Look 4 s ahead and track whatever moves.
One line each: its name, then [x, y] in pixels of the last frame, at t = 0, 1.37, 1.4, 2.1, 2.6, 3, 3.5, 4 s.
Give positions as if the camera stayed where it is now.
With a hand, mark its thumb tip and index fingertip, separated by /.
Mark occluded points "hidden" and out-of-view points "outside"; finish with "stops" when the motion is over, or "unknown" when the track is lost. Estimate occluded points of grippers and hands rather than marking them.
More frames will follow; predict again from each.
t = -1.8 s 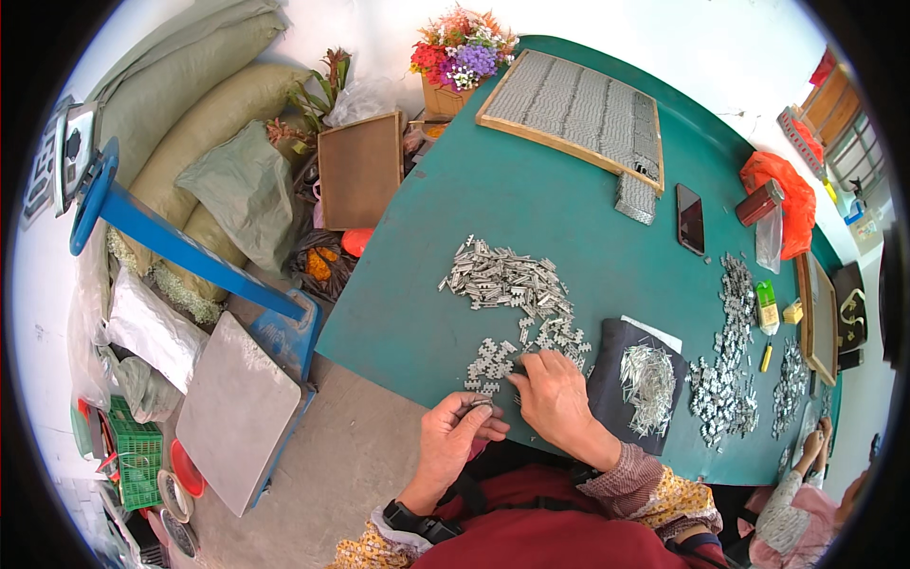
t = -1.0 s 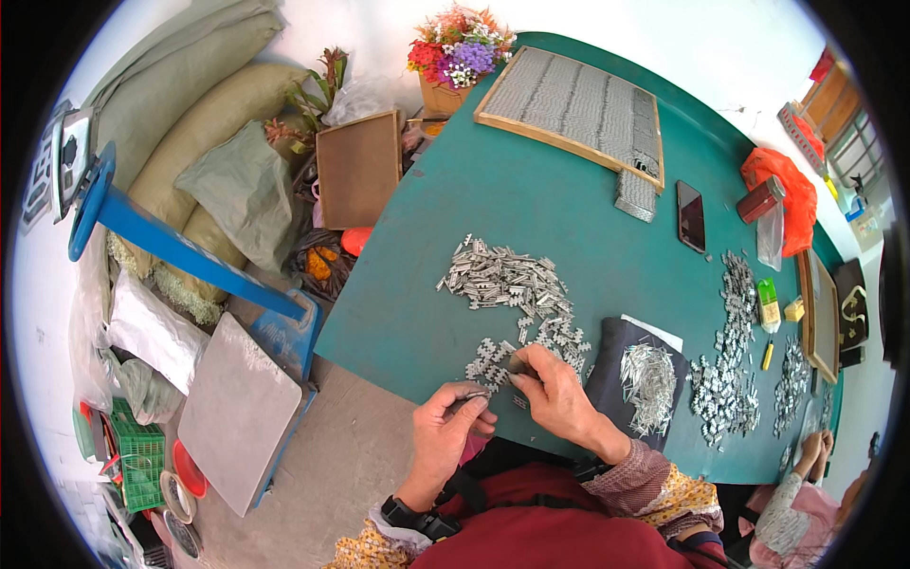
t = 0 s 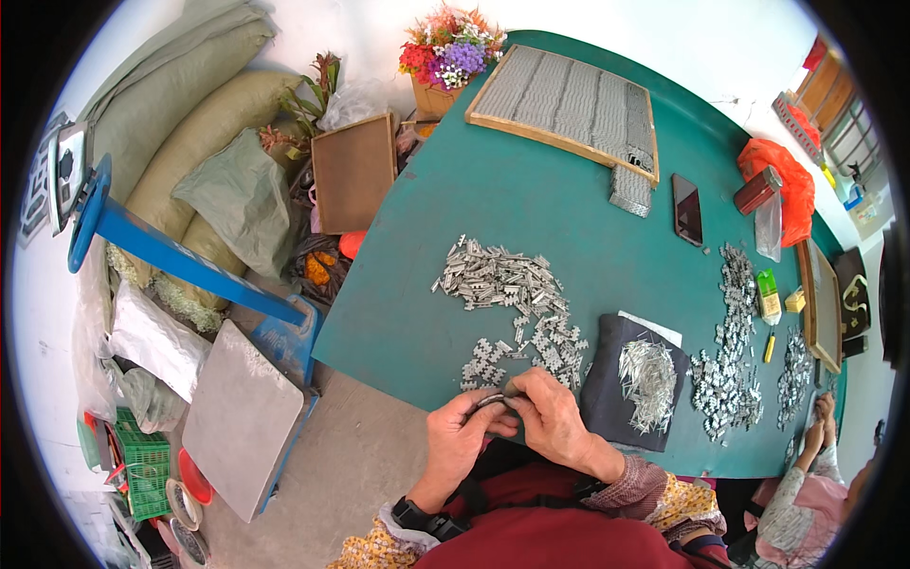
metal link watch band: [491, 400] [484, 401] [485, 399] [528, 392] [558, 397] [572, 402] [559, 398] [566, 403]
left hand: [495, 404]/[502, 395] [487, 405]/[494, 400] [488, 404]/[496, 399] [530, 396]/[538, 393] [565, 405]/[570, 396] [580, 409]/[585, 399] [567, 404]/[571, 399] [573, 411]/[577, 408]
right hand: [515, 401]/[512, 389] [516, 401]/[519, 388] [516, 402]/[519, 389] [553, 398]/[558, 387] [578, 403]/[581, 396] [587, 410]/[593, 400] [640, 396]/[643, 386] [625, 403]/[626, 390]

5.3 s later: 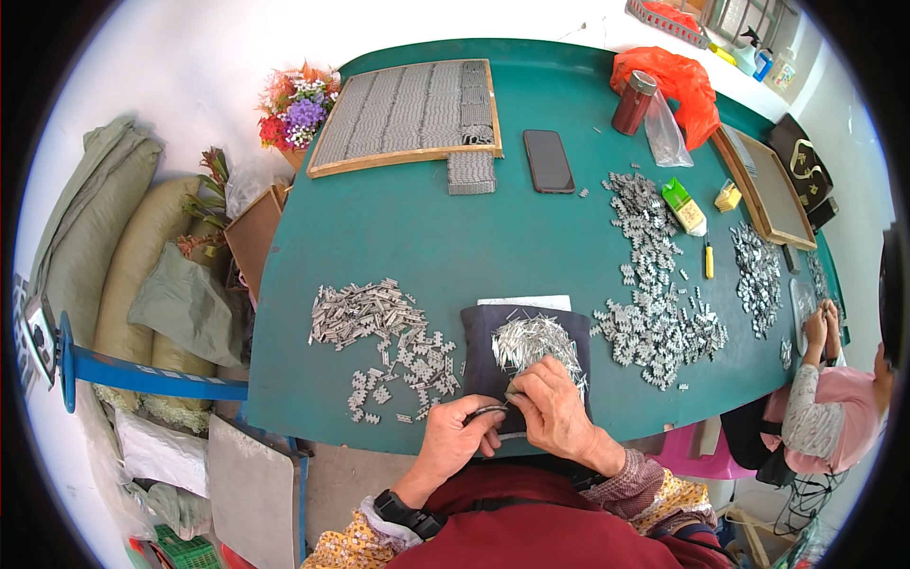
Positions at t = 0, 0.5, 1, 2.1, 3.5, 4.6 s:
metal link watch band: [488, 410] [489, 411] [486, 415] [465, 414] [511, 399] [478, 419]
left hand: [498, 414]/[504, 411] [499, 415]/[505, 413] [494, 418]/[500, 418] [475, 417]/[482, 415] [520, 404]/[524, 402] [487, 423]/[491, 424]
right hand: [519, 395]/[518, 392] [519, 398]/[518, 393] [526, 421]/[508, 401] [514, 375]/[509, 361] [527, 383]/[524, 385] [514, 373]/[516, 368]

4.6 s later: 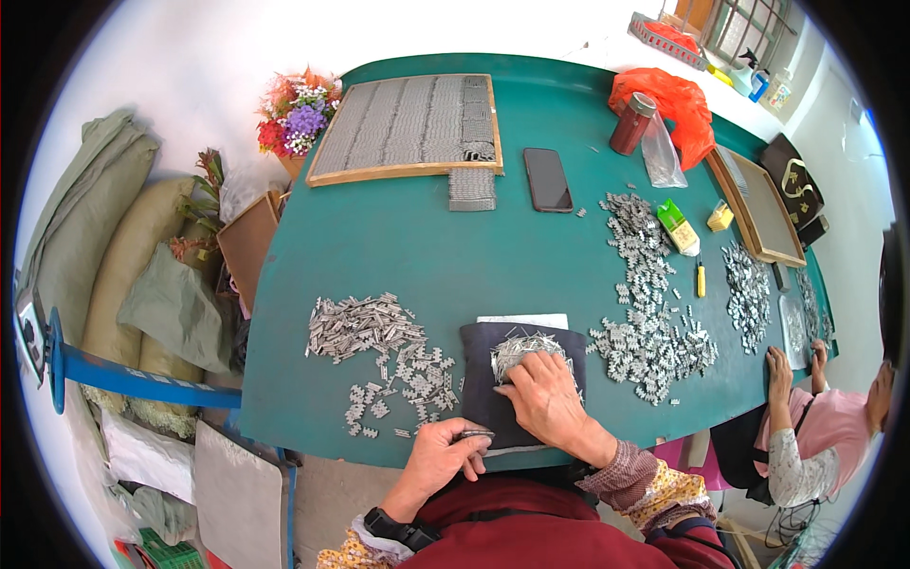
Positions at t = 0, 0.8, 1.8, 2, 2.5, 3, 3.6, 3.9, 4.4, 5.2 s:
metal link watch band: [475, 434] [488, 423] [496, 428] [487, 429] [486, 435] [487, 434] [498, 423] [494, 423] [494, 424] [487, 425]
left hand: [484, 438]/[488, 438] [499, 428]/[502, 429] [508, 435]/[510, 441] [502, 434]/[506, 442] [498, 442]/[500, 444] [498, 440]/[501, 440] [509, 428]/[512, 429] stops
right hand: [511, 389]/[514, 384] [509, 411]/[508, 400] [507, 428]/[507, 418] [512, 444]/[500, 425] [522, 393]/[514, 385] [524, 403]/[515, 395] [513, 407]/[510, 401] [507, 413]/[504, 408] [506, 413]/[504, 409] [516, 447]/[500, 413]

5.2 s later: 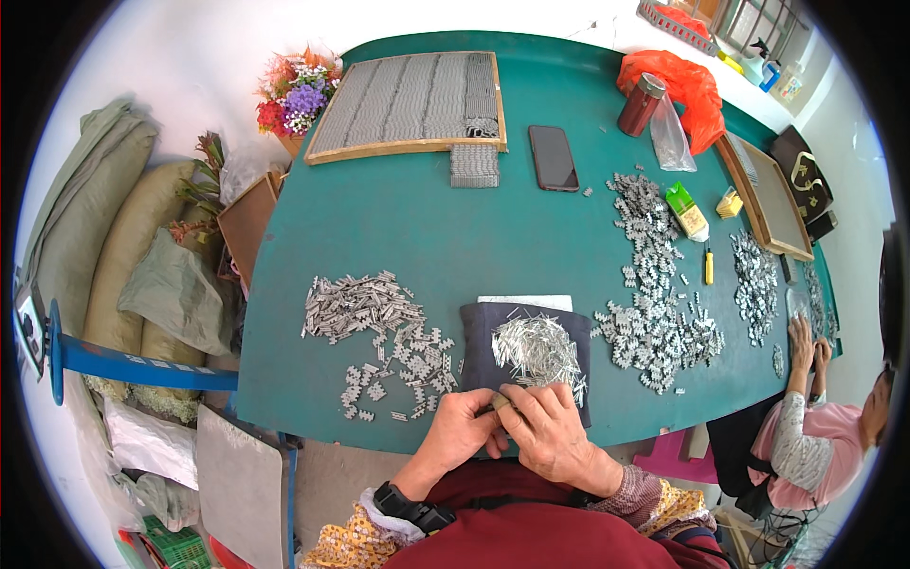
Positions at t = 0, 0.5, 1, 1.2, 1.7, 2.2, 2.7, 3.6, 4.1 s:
metal link watch band: [486, 408] [487, 404] [346, 338] [347, 336] [303, 305] [347, 274] [307, 266] [364, 319] [476, 398]
pile of grey metal links: [361, 306] [361, 306] [361, 306] [361, 306] [361, 306] [383, 289] [374, 277] stops
left hand: [506, 410]/[509, 417] [499, 409]/[501, 411] [360, 343]/[356, 336] [352, 339]/[349, 333] [309, 301]/[306, 295] [352, 268]/[348, 260] [316, 258]/[313, 253] [376, 317]/[375, 309] [486, 406]/[492, 400]
right hand: [515, 432]/[500, 396] [523, 417]/[502, 388] [533, 423]/[507, 404] [533, 423]/[508, 404] [535, 420]/[513, 403] [540, 419]/[520, 402] [549, 418]/[531, 401] [555, 419]/[543, 409] [510, 412]/[509, 393]

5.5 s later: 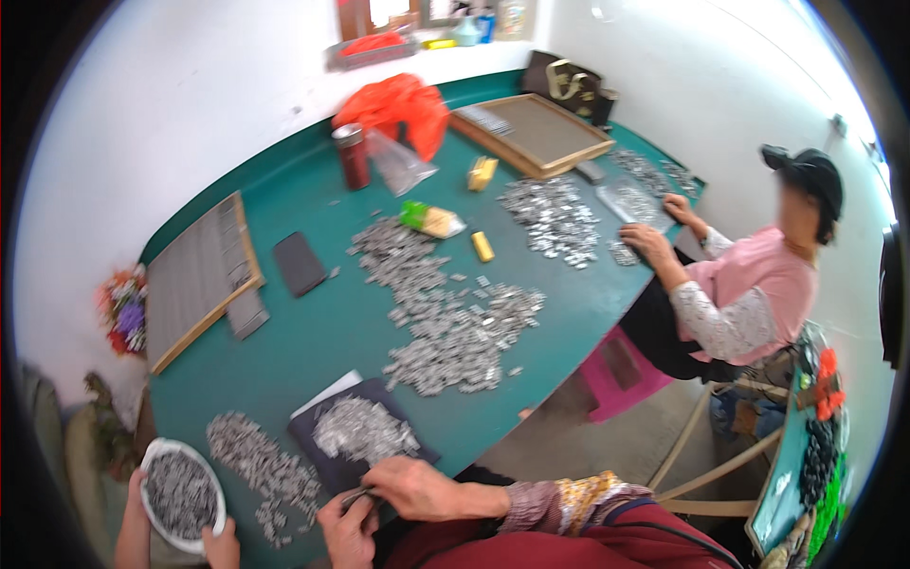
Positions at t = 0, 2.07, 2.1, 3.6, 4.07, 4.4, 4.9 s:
metal link watch band: [357, 495] [345, 544] [343, 543] [366, 541] [347, 543] [351, 544] [332, 537]
left hand: [364, 498]/[369, 494] [354, 541]/[358, 536] [353, 542]/[357, 537] [387, 514]/[389, 505] [353, 539]/[360, 537] [358, 540]/[366, 538] [339, 533]/[345, 527]
right hand: [376, 492]/[369, 482] [244, 443]/[255, 439] [237, 440]/[250, 438] [611, 263]/[612, 257] [517, 269]/[516, 266] [575, 269]/[576, 267] [447, 394]/[437, 389]

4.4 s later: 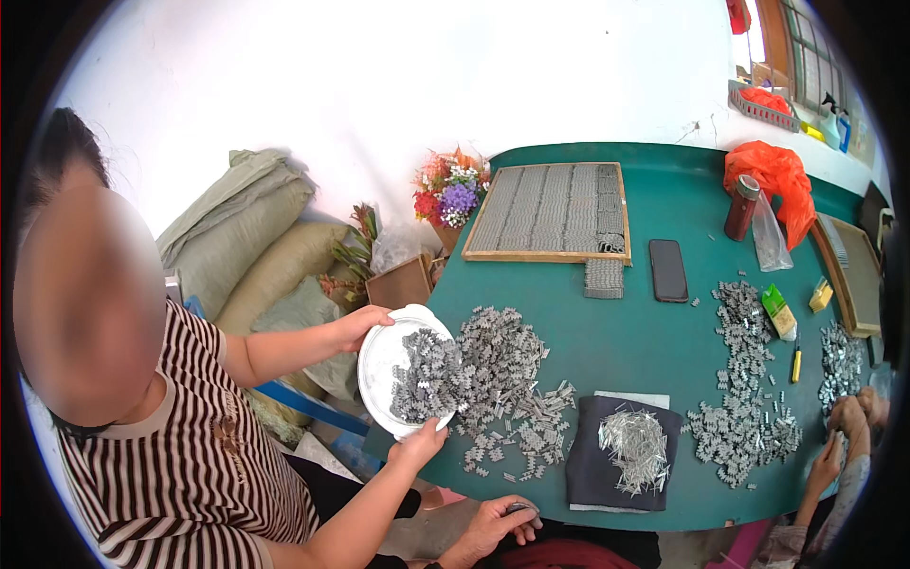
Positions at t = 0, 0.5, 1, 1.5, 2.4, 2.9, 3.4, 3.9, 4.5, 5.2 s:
metal link watch band: [520, 508] [516, 492] [508, 495] [513, 498] [563, 500] [555, 502] [580, 494] [592, 489] [634, 487] [628, 489]
left hand: [530, 511]/[535, 513] [527, 495]/[535, 494] [515, 497]/[525, 495] [522, 501]/[530, 498] [568, 515]/[575, 497] [565, 506]/[570, 506] [589, 501]/[594, 496] [599, 495]/[605, 489] [641, 495]/[642, 492] [636, 495]/[642, 492]
right hand: [827, 433]/[827, 431] [711, 463]/[713, 454] [599, 500]/[602, 494] [603, 506]/[606, 501] [589, 517]/[594, 505] [666, 490]/[671, 486] [701, 466]/[707, 465] [691, 476]/[702, 476] [656, 500]/[663, 492] [697, 477]/[702, 469]

